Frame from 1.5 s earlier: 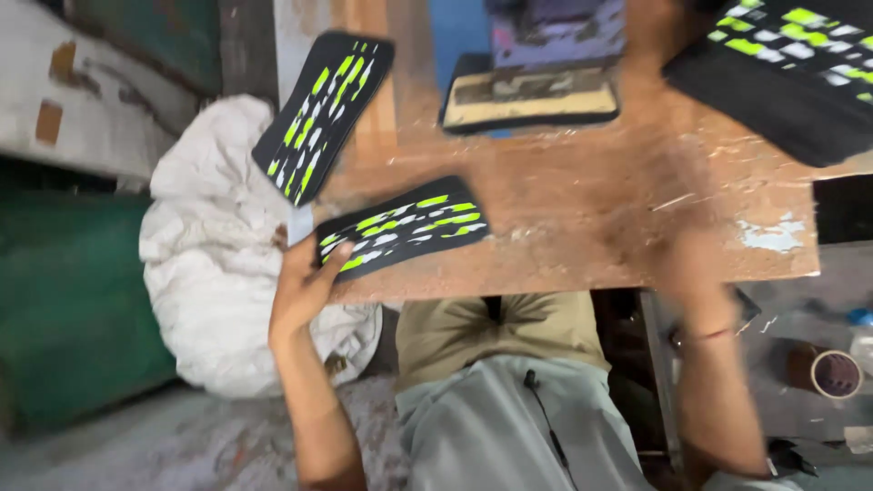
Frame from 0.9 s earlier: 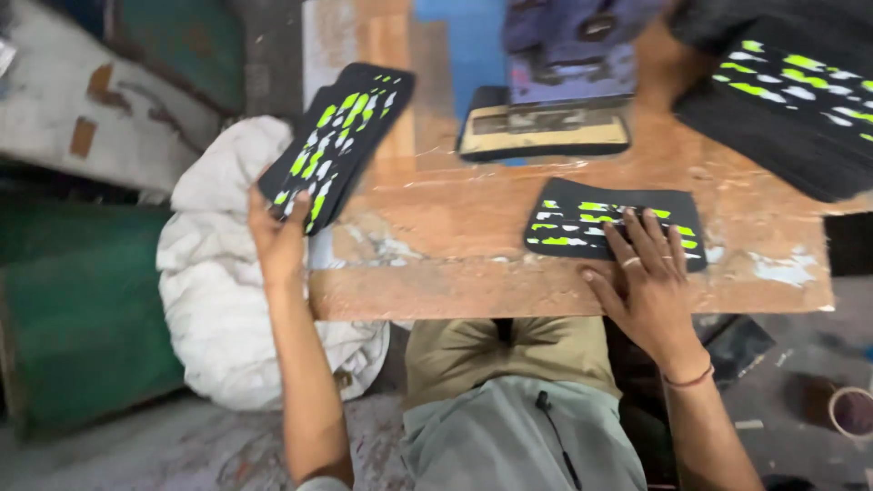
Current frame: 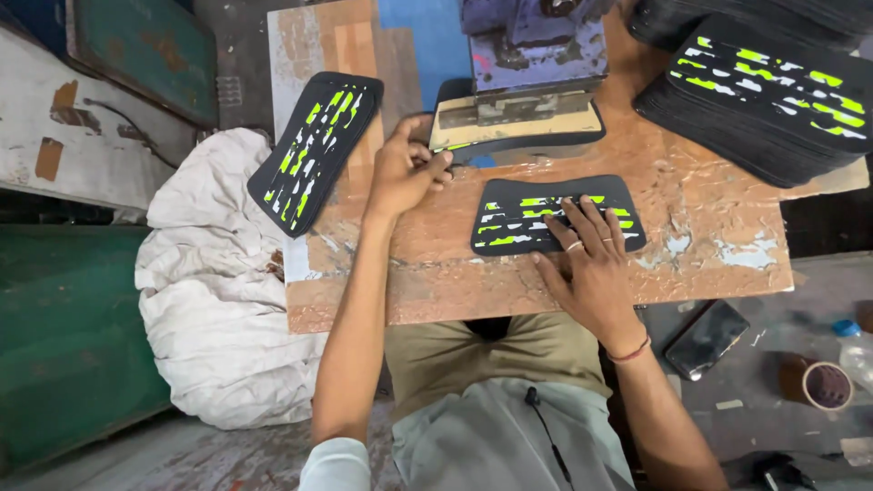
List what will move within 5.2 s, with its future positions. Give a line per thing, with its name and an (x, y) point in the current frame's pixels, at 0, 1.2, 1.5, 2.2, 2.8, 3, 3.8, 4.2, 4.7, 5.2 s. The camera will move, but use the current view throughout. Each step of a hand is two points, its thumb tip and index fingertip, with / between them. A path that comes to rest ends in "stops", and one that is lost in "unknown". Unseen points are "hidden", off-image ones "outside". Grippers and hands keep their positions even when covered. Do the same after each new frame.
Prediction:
black panel with green and white print: (518, 136) (395, 265) (309, 165) (311, 151) (311, 151) (311, 151) (311, 151) (311, 151) (311, 151) hidden
black panel with green and white print: (557, 217) (512, 137) (512, 137) (512, 137) (512, 137) (512, 137) (407, 274) (409, 267) (415, 266) (295, 133)
black panel with green and white print: (771, 82) (771, 82) (771, 82) (714, 100) (570, 217) (567, 222) (567, 159) (493, 141) (501, 135) (530, 123)
left hand: (449, 154)/(431, 115) (360, 274)/(359, 264) (285, 200)/(272, 186) (377, 217)/(350, 185) (397, 208)/(378, 177) (424, 175)/(390, 138) (364, 286)/(368, 279) (369, 275)/(371, 273) (368, 276)/(368, 268) (270, 171)/(253, 150)
right hand: (536, 257)/(549, 219) (475, 245)/(479, 191) (504, 277)/(507, 228) (700, 137)/(731, 90) (526, 265)/(535, 231) (521, 269)/(529, 235) (488, 211)/(514, 150) (440, 215)/(454, 156) (460, 221)/(468, 168) (504, 274)/(510, 226)

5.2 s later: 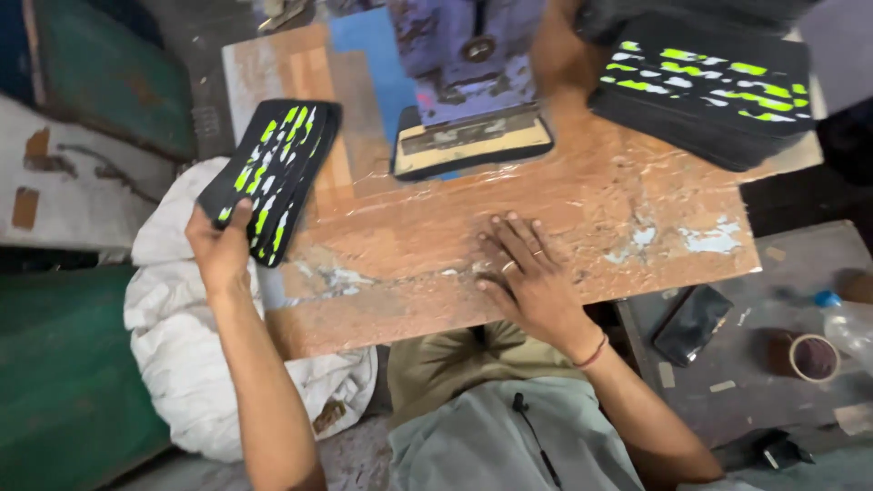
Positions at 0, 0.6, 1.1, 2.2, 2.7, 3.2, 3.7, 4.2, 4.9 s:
black panel with green and white print: (472, 154) (472, 154) (472, 154) (485, 163) (372, 291) (375, 280) (328, 237) (273, 184) (273, 184)
black panel with green and white print: (707, 75) (614, 141) (548, 229) (545, 237) (467, 152) (476, 154) stops
black panel with green and white print: hidden (720, 77) (720, 77) (720, 77) (720, 77) (720, 77) (720, 77) (575, 215) (539, 238)
left hand: (244, 202)/(225, 183) (368, 244)/(347, 213) (381, 237)/(357, 207) (413, 190)/(410, 165) (338, 304)/(335, 307) (335, 303)/(338, 301) (283, 271)/(274, 264) (264, 237)/(205, 217) (380, 208)/(350, 168)
right hand: (483, 285)/(484, 238) (614, 184)/(606, 128) (506, 272)/(519, 228) (496, 315)/(503, 257) (424, 227)/(427, 168) (454, 263)/(452, 207) (523, 286)/(531, 230) (573, 246)/(582, 196) (490, 277)/(500, 231)

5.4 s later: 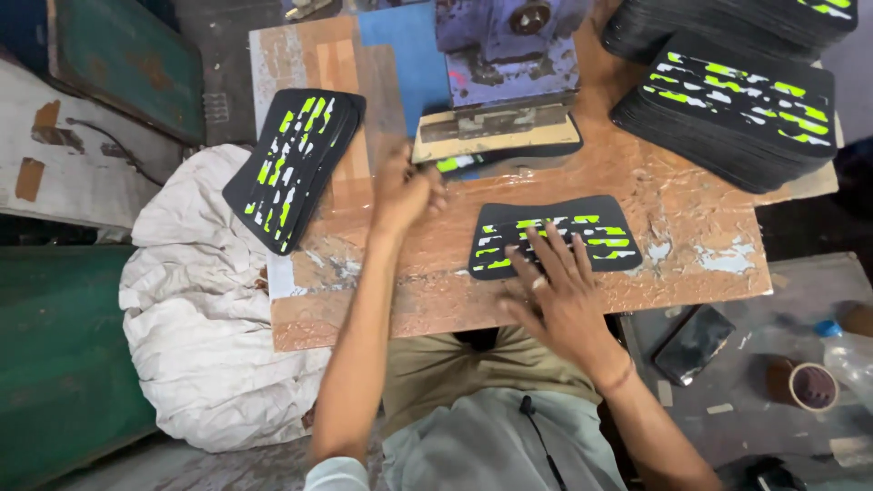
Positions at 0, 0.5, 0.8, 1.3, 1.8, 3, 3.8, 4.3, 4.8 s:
black panel with green and white print: (496, 154) (398, 294) (400, 289) (397, 282) (274, 159) (297, 166) stops
black panel with green and white print: (554, 239) (496, 158) (485, 157) (492, 154) (492, 154) (492, 154) (381, 270) (392, 268) (385, 266)
black panel with green and white print: (737, 95) (737, 95) (737, 95) (737, 95) (737, 95) (549, 223) (560, 175) (493, 150) (488, 156)
left hand: (427, 171)/(429, 154) (351, 299)/(348, 306) (355, 298)/(356, 297) (352, 294)/(354, 284) (256, 197)/(234, 175) (389, 211)/(358, 173) (334, 312)/(334, 302) (354, 287)/(352, 290) (344, 289)/(345, 285)
right hand: (503, 302)/(512, 249) (449, 225)/(459, 165) (424, 230)/(432, 173) (465, 251)/(465, 196) (496, 296)/(501, 247) (510, 268)/(520, 226) (490, 259)/(514, 193) (431, 224)/(444, 167) (486, 284)/(487, 234)

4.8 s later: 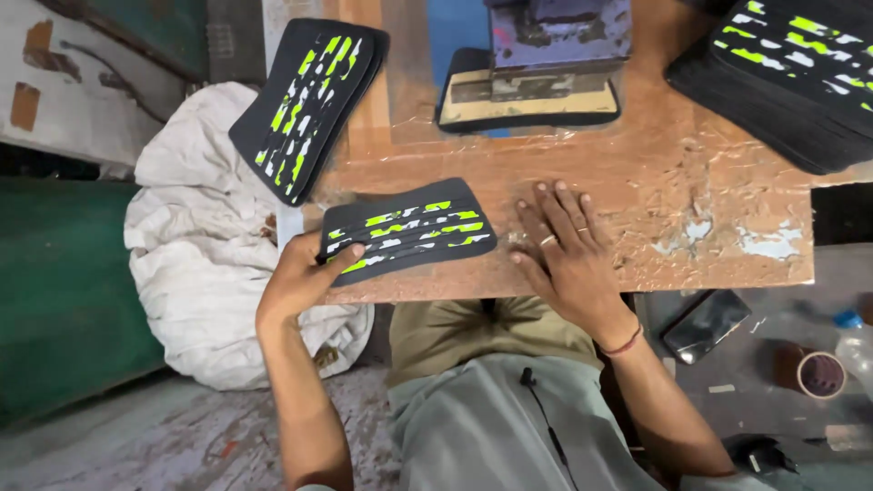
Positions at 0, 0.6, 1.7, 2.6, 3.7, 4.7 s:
black panel with green and white print: (406, 232) (268, 106) (307, 110) (307, 110) (307, 110) hidden
black panel with green and white print: (529, 109) (529, 109) (544, 113) (408, 229) (363, 202) (311, 109)
black panel with green and white print: (805, 48) (763, 81) (587, 215) (545, 111) (537, 106) (535, 109)
black panel with green and white print: hidden (849, 67) (849, 67) (849, 67) (849, 67) (572, 201)
left hand: (359, 252)/(360, 247) (247, 152)/(235, 135) (468, 132)/(446, 85) (359, 246)/(362, 244) (314, 223)/(312, 213) (459, 138)/(425, 85)
right hand: (513, 259)/(519, 206) (744, 127)/(793, 78) (536, 252)/(557, 204) (459, 183)/(477, 116) (666, 218)/(688, 168) (553, 241)/(578, 200)

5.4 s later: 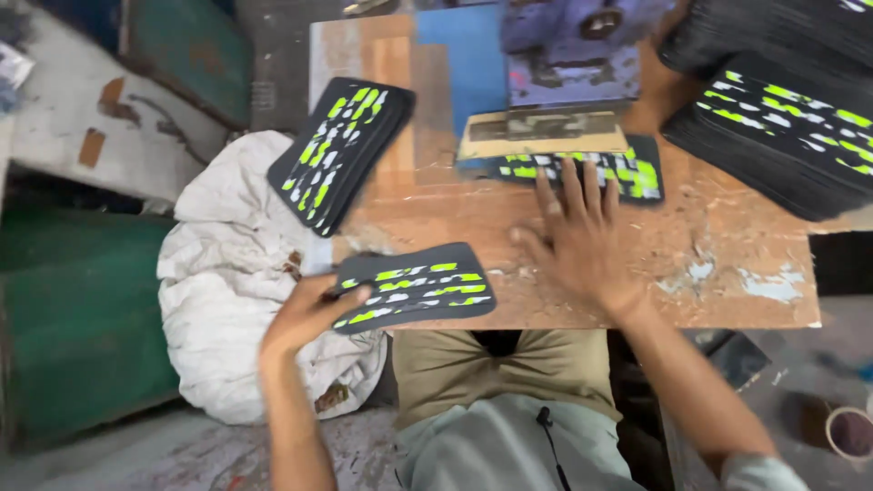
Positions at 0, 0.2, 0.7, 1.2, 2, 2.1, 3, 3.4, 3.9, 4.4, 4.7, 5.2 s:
black panel with green and white print: (413, 288) (413, 282) (416, 277) (404, 270) (331, 150) (331, 150) (331, 150) (331, 150) (331, 150) (331, 150) (331, 150) hidden
black panel with green and white print: (578, 170) (532, 151) (539, 156) (539, 156) (539, 156) (539, 156) (429, 261) (430, 278) (428, 275) (423, 265) (315, 159) (335, 153)
black panel with green and white print: (791, 120) (791, 120) (791, 120) (791, 120) (586, 246) (587, 247) (616, 230) (533, 153) stops
black panel with green and white print: hidden hidden hidden hidden (795, 117) (795, 117) (795, 117) (795, 117) (795, 117) (795, 117) (788, 105) (582, 243)
left hand: (364, 295)/(368, 287) (370, 284)/(374, 286) (332, 243)/(359, 281) (350, 276)/(346, 268) (435, 238)/(419, 205) (430, 234)/(412, 201) (374, 290)/(379, 256) (387, 281)/(389, 279) (386, 287)/(387, 271) (378, 280)/(379, 271) (293, 206)/(288, 199) (418, 234)/(406, 199)
right hand: (515, 237)/(540, 176) (479, 222)/(489, 164) (514, 275)/(519, 226) (577, 277)/(594, 228) (536, 287)/(552, 241) (536, 286)/(551, 241) (533, 304)/(560, 242) (472, 226)/(482, 167) (500, 274)/(505, 221) (527, 281)/(532, 233) (743, 152)/(821, 101) (549, 285)/(565, 243)

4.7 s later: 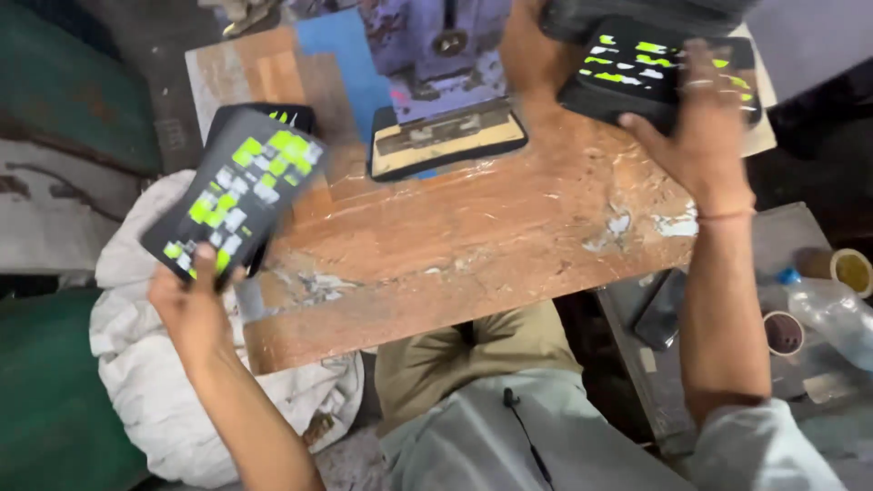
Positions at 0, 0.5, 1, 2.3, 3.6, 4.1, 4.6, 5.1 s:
black panel with green and white print: (235, 196) (250, 187) (250, 187) (250, 187) hidden hidden hidden hidden
black panel with green and white print: (447, 153) (447, 153) (457, 142) (373, 302) (259, 183) stops
black panel with green and white print: (666, 71) (513, 230) (509, 223) (458, 153) (457, 143) stops
left hand: (220, 248)/(215, 241) (353, 252)/(334, 220) (401, 174)/(367, 140) (333, 312)/(336, 304) outside/(249, 482) (368, 262)/(360, 238) (364, 252)/(351, 234) (367, 250)/(355, 236)
right hand: (638, 120)/(691, 64) (491, 276)/(498, 233) (483, 269)/(488, 230) (404, 235)/(406, 179) (484, 243)/(482, 219) (481, 251)/(480, 232) (534, 245)/(524, 267) (494, 258)/(509, 266)

